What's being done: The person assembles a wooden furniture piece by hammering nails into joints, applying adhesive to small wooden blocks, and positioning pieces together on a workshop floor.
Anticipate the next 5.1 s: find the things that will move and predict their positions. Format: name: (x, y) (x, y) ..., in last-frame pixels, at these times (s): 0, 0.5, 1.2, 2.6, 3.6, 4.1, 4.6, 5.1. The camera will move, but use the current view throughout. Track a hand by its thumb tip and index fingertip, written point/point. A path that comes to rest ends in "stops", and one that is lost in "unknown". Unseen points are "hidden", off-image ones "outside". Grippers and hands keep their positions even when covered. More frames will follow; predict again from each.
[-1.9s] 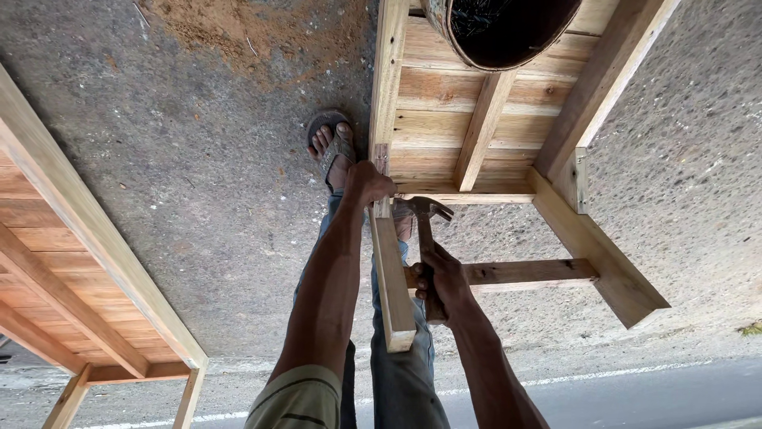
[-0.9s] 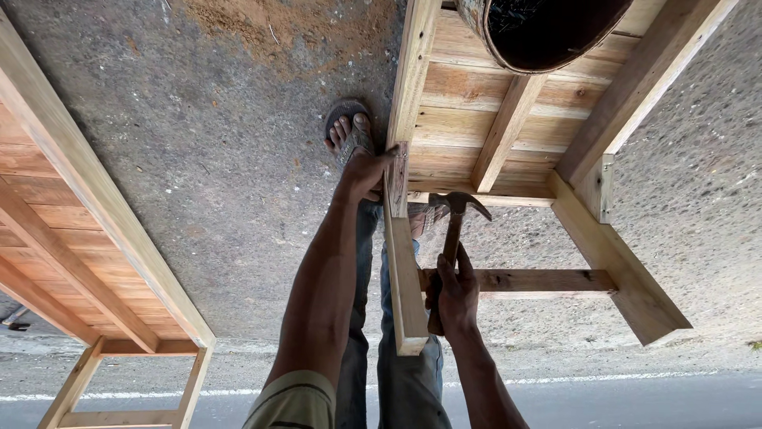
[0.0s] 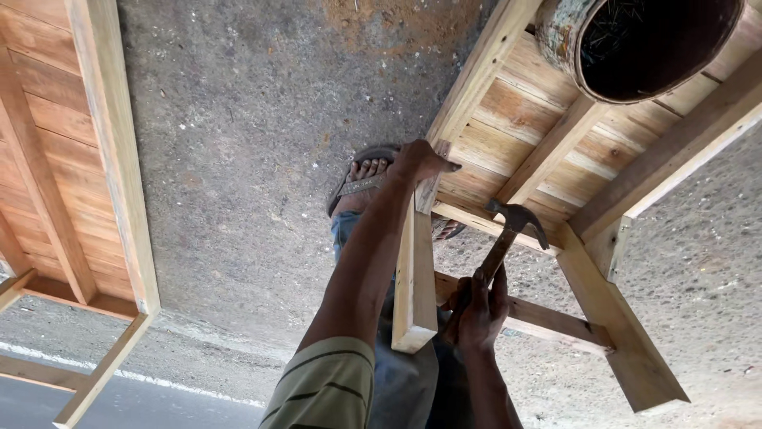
claw hammer: (495, 254) (461, 222) (477, 223) (460, 238) (461, 236) (486, 200) (504, 205) (450, 218)
left hand: (459, 163)/(426, 151) (451, 170)/(430, 158) (411, 137)/(406, 160) (450, 170)/(424, 165) (439, 170)/(419, 176) (438, 163)/(415, 178) stops
right hand: (484, 269)/(493, 256) (457, 228)/(452, 220) (475, 231)/(472, 231) (457, 251)/(454, 238) (455, 251)/(466, 236) (462, 241)/(479, 212) (465, 244)/(472, 235) (452, 254)/(454, 252)

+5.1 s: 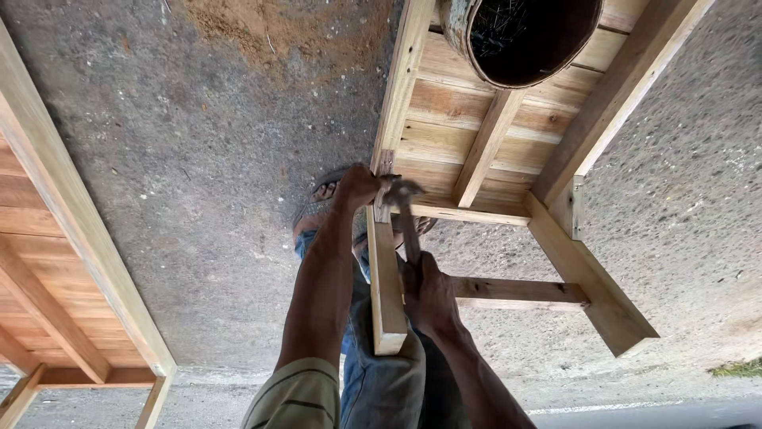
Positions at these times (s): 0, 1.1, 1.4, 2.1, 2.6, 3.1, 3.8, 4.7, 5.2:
claw hammer: (408, 229) (422, 235) (415, 220) (430, 209) (414, 224) (433, 215) (422, 216) (414, 233) (338, 271)
left hand: (395, 176)/(376, 196) (393, 193)/(371, 177) (385, 189)/(380, 192) (387, 183)/(379, 194) (388, 188)/(378, 192) (391, 190)/(376, 196) (389, 187)/(378, 195) (403, 209)/(388, 194) (328, 243)/(342, 246)
right hand: (417, 262)/(421, 259) (417, 258)/(406, 267) (409, 258)/(412, 265) (416, 254)/(415, 256) (421, 259)/(424, 260) (421, 256)/(426, 261) (412, 262)/(420, 261) (421, 277)/(428, 255) (494, 13)/outside

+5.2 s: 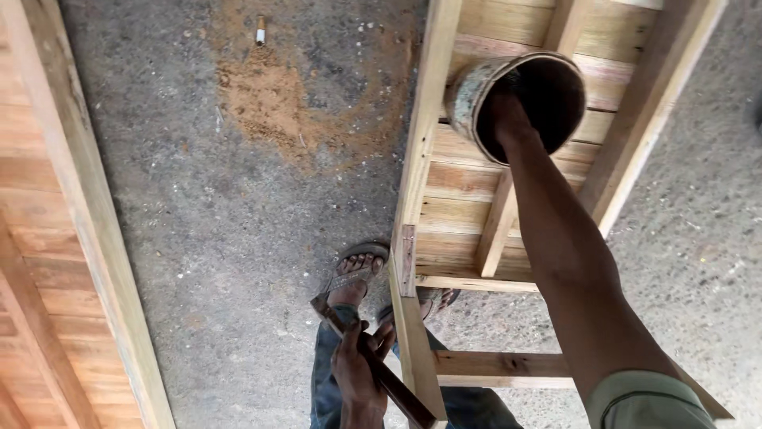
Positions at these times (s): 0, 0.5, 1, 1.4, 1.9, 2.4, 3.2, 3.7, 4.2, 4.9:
claw hammer: (363, 352) (373, 347) (435, 367) (451, 365) (497, 340) (472, 310) (470, 281) (518, 260) (494, 290) (475, 292)
small metal nail: hidden hidden (445, 354) (421, 309) (404, 275) (412, 282) (414, 281) hidden hidden hidden
left hand: (352, 322)/(366, 325) (382, 319)/(357, 303) (443, 348)/(450, 335) (453, 368)/(456, 355) (395, 272)/(399, 266) (402, 275)/(403, 273) (405, 281)/(407, 279) (407, 273)/(398, 272) (398, 263)/(399, 274) (399, 275)/(399, 267)
right hand: (492, 108)/(489, 98) (523, 108)/(514, 116) (456, 358)/(459, 372) (484, 409)/(452, 403) (490, 396)/(500, 399) (483, 351)/(478, 358) (460, 329)/(465, 322) (497, 319)/(496, 319) (470, 333)/(477, 340) (454, 337)/(464, 336)

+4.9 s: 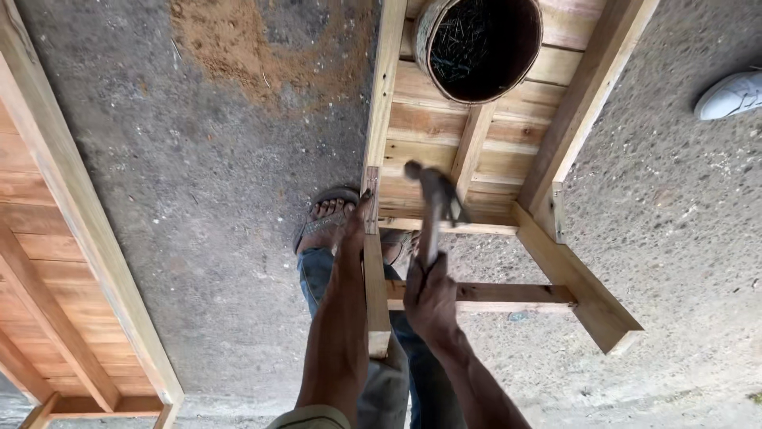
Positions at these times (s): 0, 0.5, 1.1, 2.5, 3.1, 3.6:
claw hammer: (431, 224) (386, 247) (355, 279) (26, 267) (224, 274) hidden
left hand: (371, 219)/(374, 214) (362, 197)/(367, 199) (362, 266)/(367, 260) (189, 305)/(193, 322) (260, 319)/(257, 319) unknown
right hand: (411, 263)/(421, 264) (392, 280)/(405, 280) (377, 299)/(378, 282) (211, 43)/(239, 51) (281, 256)/(254, 264) (369, 327)/(379, 286)

